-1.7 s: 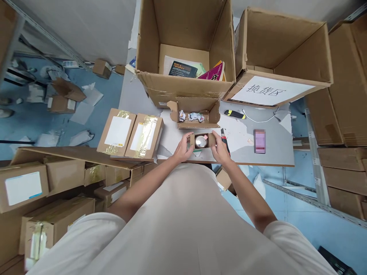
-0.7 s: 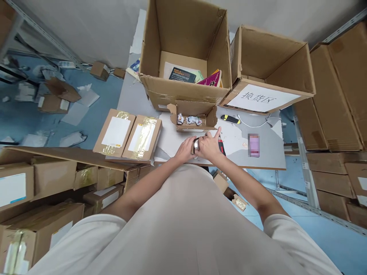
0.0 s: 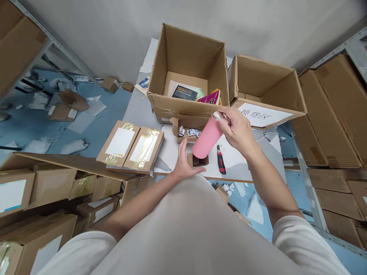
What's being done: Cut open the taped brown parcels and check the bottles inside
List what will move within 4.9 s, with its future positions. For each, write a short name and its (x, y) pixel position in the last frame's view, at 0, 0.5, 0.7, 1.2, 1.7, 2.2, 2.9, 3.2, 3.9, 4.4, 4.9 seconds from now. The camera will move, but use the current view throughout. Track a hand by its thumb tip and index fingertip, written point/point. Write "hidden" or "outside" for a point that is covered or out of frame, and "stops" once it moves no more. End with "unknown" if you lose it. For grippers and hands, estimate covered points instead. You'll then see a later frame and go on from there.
pink bottle with steel lid: (208, 136) (209, 138) (211, 138) (210, 137) (211, 135) (210, 133) (213, 147) (209, 155) (198, 156) stops
left hand: (205, 169)/(188, 140) (194, 151)/(205, 149) (199, 153)/(205, 148) (195, 156)/(205, 149) (203, 160)/(197, 148) (195, 154)/(198, 147) (201, 173)/(197, 150) (200, 168)/(198, 152) (201, 165)/(198, 150) (200, 168)/(201, 152) (198, 165)/(188, 148)
right hand: (218, 120)/(216, 113) (226, 118)/(217, 110) (221, 117)/(216, 113) (227, 118)/(215, 111) (231, 118)/(222, 111) (228, 118)/(226, 111) (228, 143)/(233, 132) (213, 159)/(220, 150) (202, 164)/(197, 151) (207, 164)/(205, 155) (212, 156)/(214, 149)

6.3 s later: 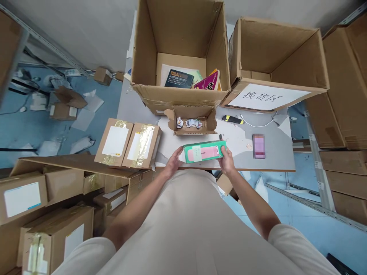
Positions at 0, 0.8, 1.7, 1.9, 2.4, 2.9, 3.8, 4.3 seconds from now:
green and white product box: (204, 151) (193, 156) stops
left hand: (176, 162)/(183, 147) (197, 165)/(190, 150) (197, 167)/(195, 164) (197, 167)/(195, 164) (197, 168)/(194, 158) (197, 167)/(196, 161) (194, 159)/(194, 152) (194, 159)/(194, 153)
right hand: (222, 147)/(218, 141) (203, 157)/(200, 149) (199, 154)/(198, 150) (199, 154)/(198, 149) (199, 155)/(200, 150) (199, 154)/(197, 155) (198, 161)/(199, 152) (198, 159)/(200, 152)

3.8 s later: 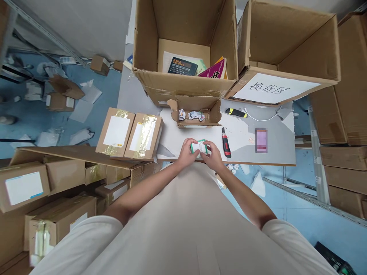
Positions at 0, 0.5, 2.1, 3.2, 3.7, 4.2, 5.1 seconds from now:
green and white product box: (198, 147) (198, 147) (203, 136) (253, 58) hidden hidden hidden
opened brown cardboard parcel: (197, 112) (197, 112) (197, 112) (197, 112) (195, 113) (195, 123) (193, 125)
left hand: (197, 151)/(197, 144) (198, 151)/(197, 145) (183, 137)/(187, 128) (190, 127)/(176, 110) (189, 129)/(169, 111) (184, 134)/(177, 125) unknown
right hand: (201, 153)/(202, 144) (201, 151)/(203, 144) (220, 139)/(231, 115) (250, 58)/(253, 51) (262, 65)/(262, 63) (211, 131)/(213, 125) (203, 139)/(213, 133)

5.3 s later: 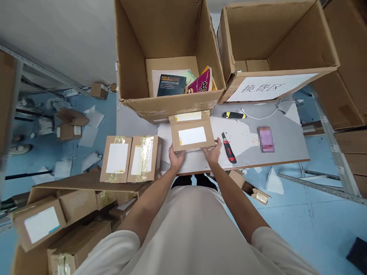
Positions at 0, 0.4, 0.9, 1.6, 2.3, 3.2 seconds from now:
opened brown cardboard parcel: (192, 132) (206, 137) (247, 190) (241, 187) (237, 184) (237, 184)
crumpled paper wad: hidden hidden (265, 135) (265, 135) (257, 137) hidden
crumpled paper wad: hidden hidden hidden (292, 155) (282, 151) hidden
left hand: (184, 151)/(176, 144) (200, 159)/(192, 149) unknown
right hand: (203, 148)/(216, 139) (227, 162)/(237, 152) (279, 236)/(284, 233) (264, 184)/(262, 176) (277, 153)/(277, 153) (277, 193)/(283, 191)

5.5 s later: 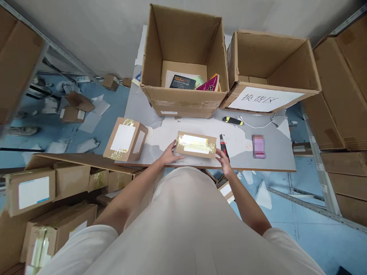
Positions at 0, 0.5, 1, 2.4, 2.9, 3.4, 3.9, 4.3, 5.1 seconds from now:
left hand: (182, 156)/(178, 141) (179, 147)/(178, 145) (174, 149)/(175, 145) (176, 151)/(176, 142) (175, 143)/(176, 146) (172, 143)/(174, 144) (180, 155)/(178, 150) (178, 142)/(175, 143) (190, 152)/(189, 148)
right hand: (216, 158)/(215, 149) (212, 149)/(209, 148) (214, 148)/(212, 145) unknown

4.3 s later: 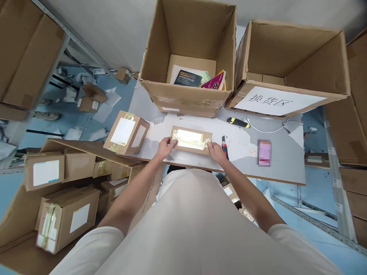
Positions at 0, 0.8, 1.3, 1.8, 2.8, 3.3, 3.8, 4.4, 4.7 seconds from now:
red and black utility knife: (225, 147) (227, 144) (190, 136) (186, 133) (186, 136) (204, 141) (227, 149) (217, 153) (222, 153)
left hand: (176, 140)/(174, 141) (187, 152)/(187, 148) (186, 154)/(188, 146) (187, 153)/(189, 145) (187, 156)/(188, 146) (182, 151)/(189, 146) (183, 150)/(189, 146) (190, 152)/(188, 130) (190, 151)/(189, 129)
right hand: (208, 143)/(208, 149) (227, 153)/(230, 146) (198, 144)/(184, 139) (196, 142)/(183, 137) (196, 142)/(184, 137) (214, 144)/(202, 141) (235, 157)/(230, 146) (219, 156)/(220, 147) (222, 153)/(221, 143)

